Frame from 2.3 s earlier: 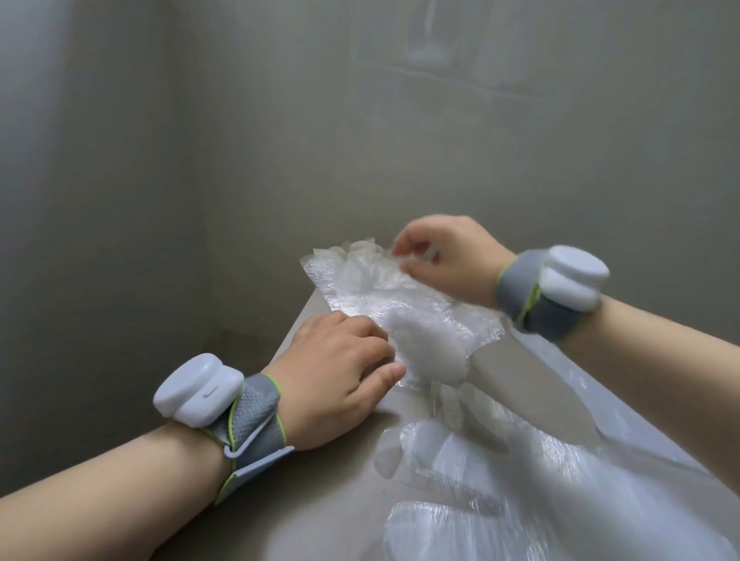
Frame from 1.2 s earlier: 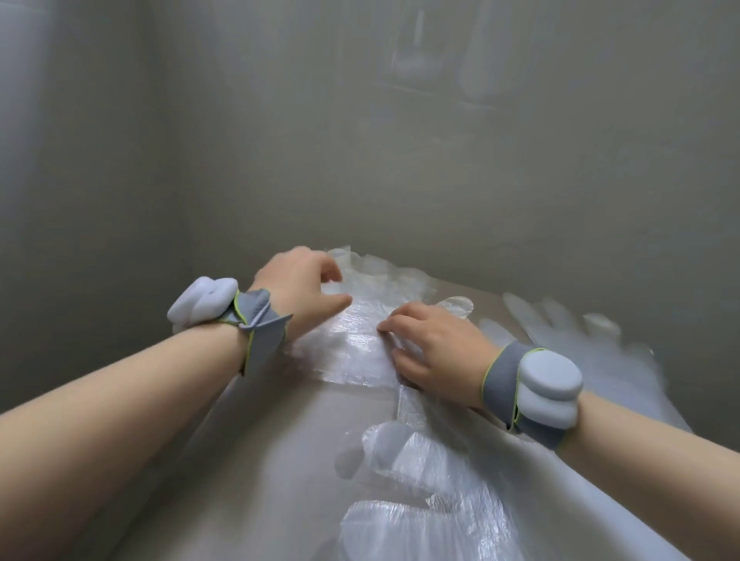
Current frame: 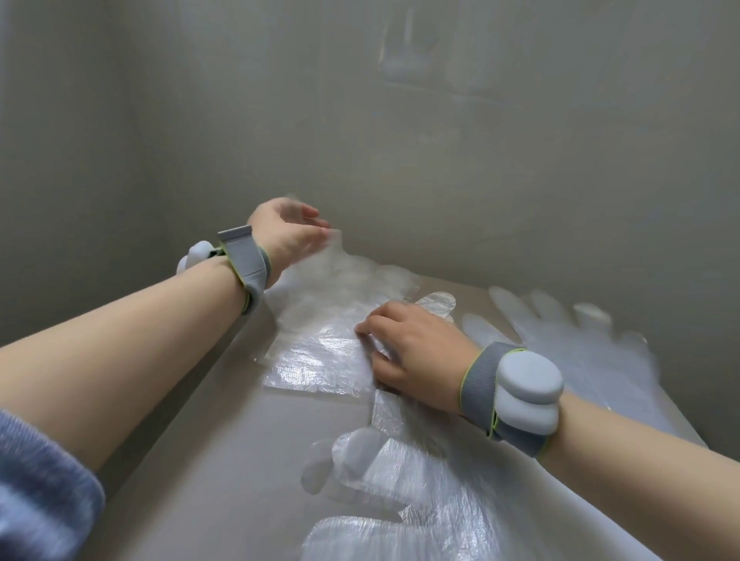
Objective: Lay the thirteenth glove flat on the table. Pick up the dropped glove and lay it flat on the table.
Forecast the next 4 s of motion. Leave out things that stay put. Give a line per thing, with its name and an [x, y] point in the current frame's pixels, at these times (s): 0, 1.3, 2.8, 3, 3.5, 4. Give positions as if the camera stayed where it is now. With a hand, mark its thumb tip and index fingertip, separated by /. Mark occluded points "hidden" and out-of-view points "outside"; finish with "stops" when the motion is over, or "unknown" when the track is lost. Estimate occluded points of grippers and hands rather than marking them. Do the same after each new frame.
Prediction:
clear plastic glove: [330, 318] [355, 341] stops
left hand: [332, 235]/[318, 217] [343, 397]/[346, 332] outside outside outside outside
right hand: [366, 345]/[357, 332] [491, 439]/[450, 389] outside outside outside outside

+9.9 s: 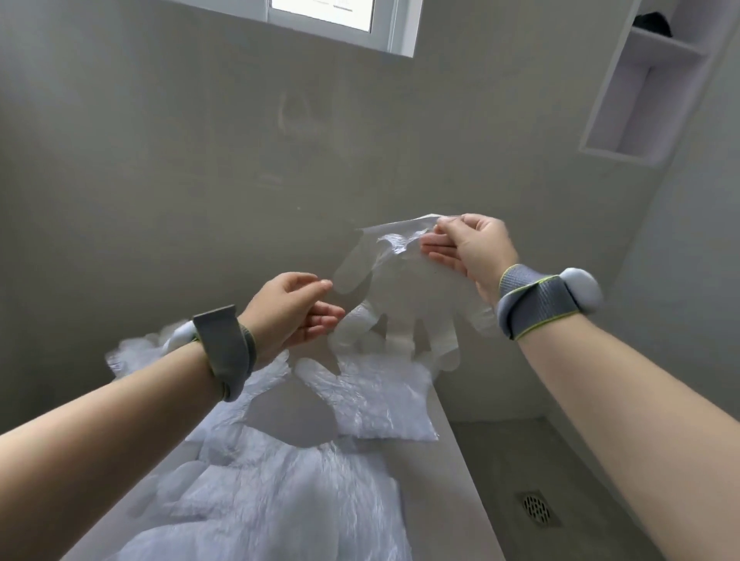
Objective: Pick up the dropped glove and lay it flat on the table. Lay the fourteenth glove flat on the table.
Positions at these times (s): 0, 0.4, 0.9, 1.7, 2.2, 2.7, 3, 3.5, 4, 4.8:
clear plastic glove: [407, 283] [378, 288] [378, 362] [374, 393] [374, 393] [377, 393] [376, 395] [377, 395] [373, 395] [378, 428]
left hand: [332, 280]/[329, 279] [316, 252]/[338, 276] [342, 360]/[334, 346] [333, 383]/[324, 373] [347, 390]/[338, 375] [346, 402]/[336, 385] [343, 404]/[336, 384] [343, 407]/[333, 386] [344, 406]/[332, 383] [342, 477]/[343, 452]
right hand: [440, 221]/[438, 228] [401, 311]/[401, 319] [402, 363]/[397, 385] [403, 385]/[400, 398] [407, 391]/[403, 401] [419, 397]/[411, 399] [404, 391]/[391, 388] [419, 371]/[415, 363] [380, 358]/[375, 351] [399, 473]/[387, 444]

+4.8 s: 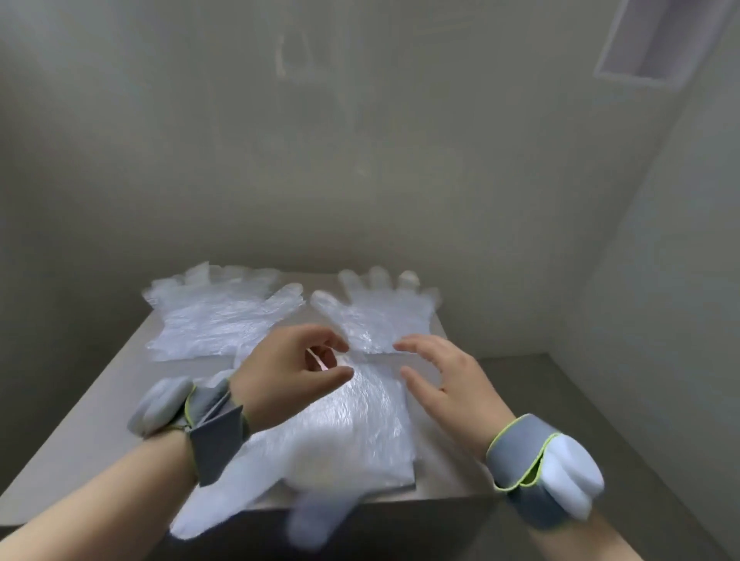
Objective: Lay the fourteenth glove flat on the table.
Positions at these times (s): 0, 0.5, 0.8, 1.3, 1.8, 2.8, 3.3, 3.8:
clear plastic glove: [330, 428] [330, 428] [330, 428] [319, 408] [307, 421] [219, 373] [244, 374] [263, 375]
left hand: [353, 365]/[353, 348] [373, 465]/[358, 423] [373, 460]/[359, 441] [340, 433]/[341, 441] [298, 401]/[301, 404] [150, 405]/[143, 347] [88, 377]/[107, 374] [73, 333]/[98, 321]
right hand: [401, 364]/[391, 345] [440, 450]/[426, 431] [441, 472]/[426, 447] [435, 469]/[420, 446] [378, 411]/[383, 353] [271, 314]/[265, 324] [296, 280]/[295, 292] [286, 286]/[283, 296]

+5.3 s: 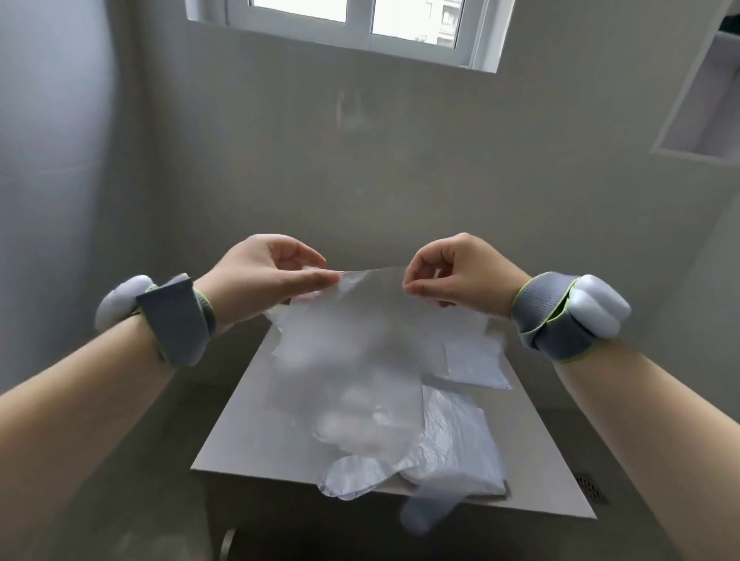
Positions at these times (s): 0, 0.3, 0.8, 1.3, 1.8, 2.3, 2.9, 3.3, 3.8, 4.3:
clear plastic glove: [353, 347] [348, 335] [348, 279] [307, 258] [337, 273] [318, 325] [319, 334] stops
left hand: [346, 280]/[333, 267] [344, 277]/[342, 278] [341, 234]/[341, 236] [291, 214]/[291, 208] [304, 286]/[302, 283] [296, 316]/[296, 323] [290, 329]/[284, 336] [289, 334]/[284, 333] [287, 351]/[283, 343] [294, 326]/[274, 335]
right hand: [407, 287]/[409, 289] [391, 269]/[389, 268] [385, 322]/[375, 352] [338, 249]/[339, 249] [349, 234]/[349, 234] [328, 277]/[344, 253] [356, 339]/[361, 339] [372, 339]/[369, 333] [367, 349]/[359, 334] [377, 338]/[376, 332]

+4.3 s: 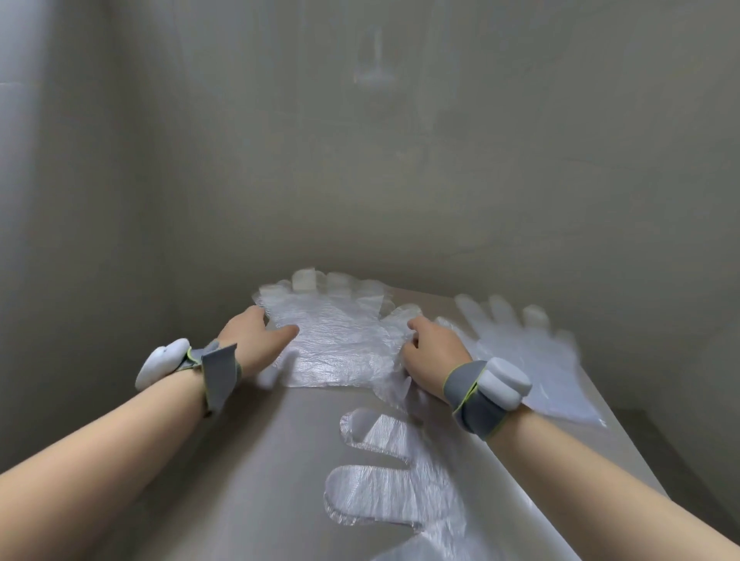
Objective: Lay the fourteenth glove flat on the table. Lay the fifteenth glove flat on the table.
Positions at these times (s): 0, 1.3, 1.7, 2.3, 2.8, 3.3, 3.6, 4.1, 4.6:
left hand: [300, 321]/[272, 333] [301, 348]/[282, 325] [306, 348]/[301, 320] [306, 351]/[302, 320] [307, 349]/[301, 320] [306, 349]/[301, 320] [306, 349]/[301, 320] [309, 330]/[300, 314] [381, 393]/[375, 348]
right hand: [415, 342]/[410, 331] [370, 354]/[386, 352] [374, 309]/[376, 288] [361, 287]/[355, 271] [345, 302]/[331, 288] [352, 293]/[359, 279] [368, 293]/[357, 283] [395, 336]/[374, 322] [485, 427]/[461, 402]

